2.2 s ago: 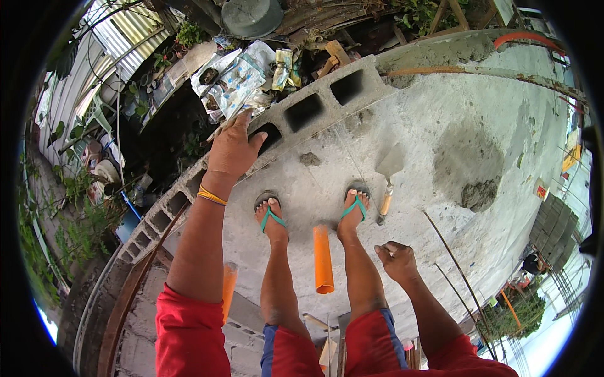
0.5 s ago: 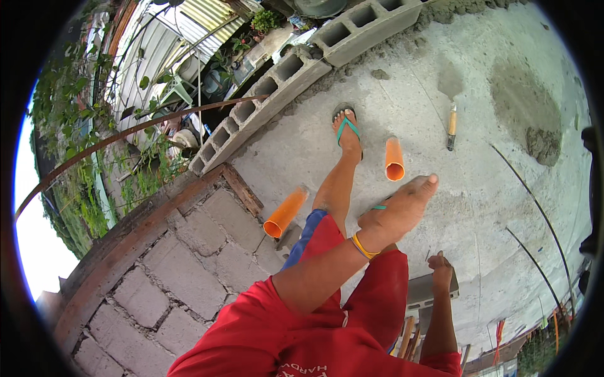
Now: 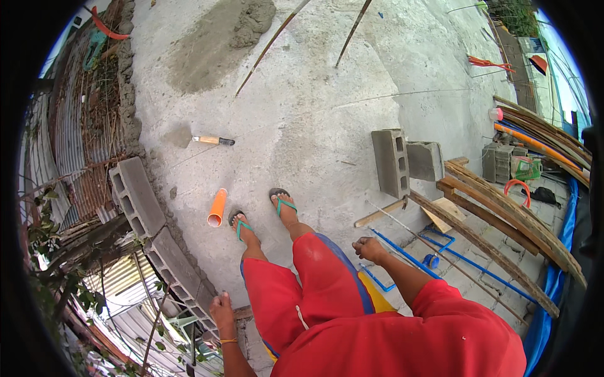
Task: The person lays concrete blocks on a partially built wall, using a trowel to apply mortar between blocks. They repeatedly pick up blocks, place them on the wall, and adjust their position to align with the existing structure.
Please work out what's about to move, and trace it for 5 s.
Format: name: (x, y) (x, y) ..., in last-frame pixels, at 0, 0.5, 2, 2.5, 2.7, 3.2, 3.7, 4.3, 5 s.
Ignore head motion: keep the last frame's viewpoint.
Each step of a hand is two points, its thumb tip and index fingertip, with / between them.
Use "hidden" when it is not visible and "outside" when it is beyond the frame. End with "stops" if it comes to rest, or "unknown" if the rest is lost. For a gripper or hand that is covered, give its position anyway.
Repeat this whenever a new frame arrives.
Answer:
gray hollow concrete block: (324, 281) (324, 281) (316, 281) (315, 280) (312, 283) (326, 287) (296, 267) (226, 148) (170, 26)
left hand: (223, 294)/(226, 298) (186, 266)/(185, 273) (191, 293)/(182, 295) (200, 282)/(191, 283) (203, 274)/(195, 276) (236, 259)/(230, 258) (257, 255)/(265, 243) (201, 191)/(199, 179) (154, 76)/(159, 69)
right hand: (352, 244)/(355, 250) (335, 285)/(333, 289) (352, 273)/(341, 274) (346, 278)/(338, 275) (335, 284)/(327, 281) (334, 310)/(333, 304) (328, 316)/(324, 297) (281, 127)/(266, 115) outside

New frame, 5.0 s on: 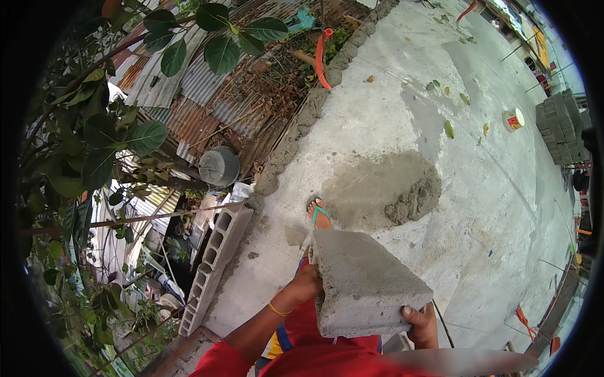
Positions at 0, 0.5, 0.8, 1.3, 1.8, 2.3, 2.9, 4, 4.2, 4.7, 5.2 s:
gray hollow concrete block: (366, 283) (326, 208) (325, 178) (328, 154) (330, 160) (329, 160) (298, 158) (270, 170) (269, 172) (269, 172) (264, 171)
left hand: (326, 283)/(333, 275) (299, 227)/(299, 223) (307, 207)/(306, 197) (333, 174)/(329, 177) (341, 151)/(340, 161) (326, 170)/(322, 179) (289, 162)/(289, 174) (263, 180)/(265, 188) (264, 180)/(265, 189) (262, 181)/(263, 189) (256, 180)/(253, 188)
right hand: (403, 310)/(403, 290) (369, 194)/(368, 198) (360, 157)/(375, 159) (342, 155)/(357, 136) (360, 143)/(364, 137) (361, 141)/(361, 134) (332, 115)/(334, 109) (289, 141)/(295, 135) (290, 143)/(296, 137) (287, 143)/(292, 137) (283, 144)/(293, 135)

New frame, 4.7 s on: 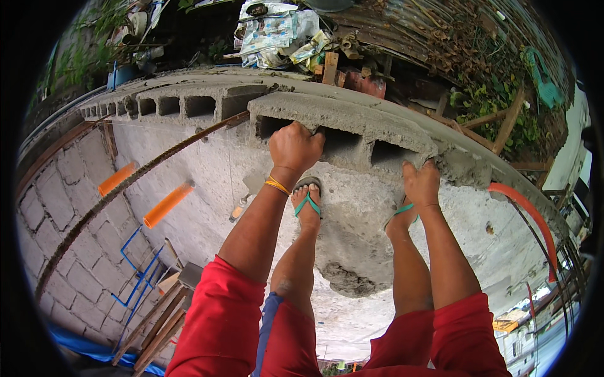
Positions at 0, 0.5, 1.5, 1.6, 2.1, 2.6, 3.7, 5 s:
gray hollow concrete block: (342, 138) (341, 130) (344, 128) (343, 125) (354, 111) (344, 112) (338, 127) (342, 127)
left hand: (317, 135)/(302, 143) (314, 130)/(295, 126) (276, 118)/(252, 111) (277, 116)/(254, 112) (275, 125)/(291, 123) (279, 128)/(302, 125) unknown
right hand: (405, 163)/(418, 163) (403, 153)/(420, 160) (409, 157)/(438, 156) (422, 144)/(453, 125) (422, 138)/(439, 99) (404, 136)/(408, 103) (416, 136)/(403, 111) (415, 136)/(400, 113)

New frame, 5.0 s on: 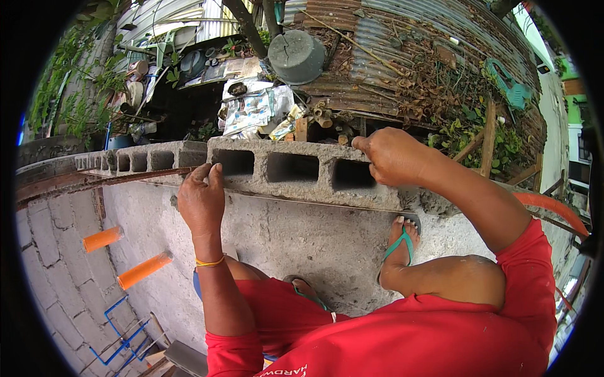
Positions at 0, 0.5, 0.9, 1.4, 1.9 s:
right hand: (381, 163)/(360, 145) (377, 165)/(361, 151) (376, 162)/(357, 143) (379, 162)/(366, 142) (412, 209)/(416, 226)

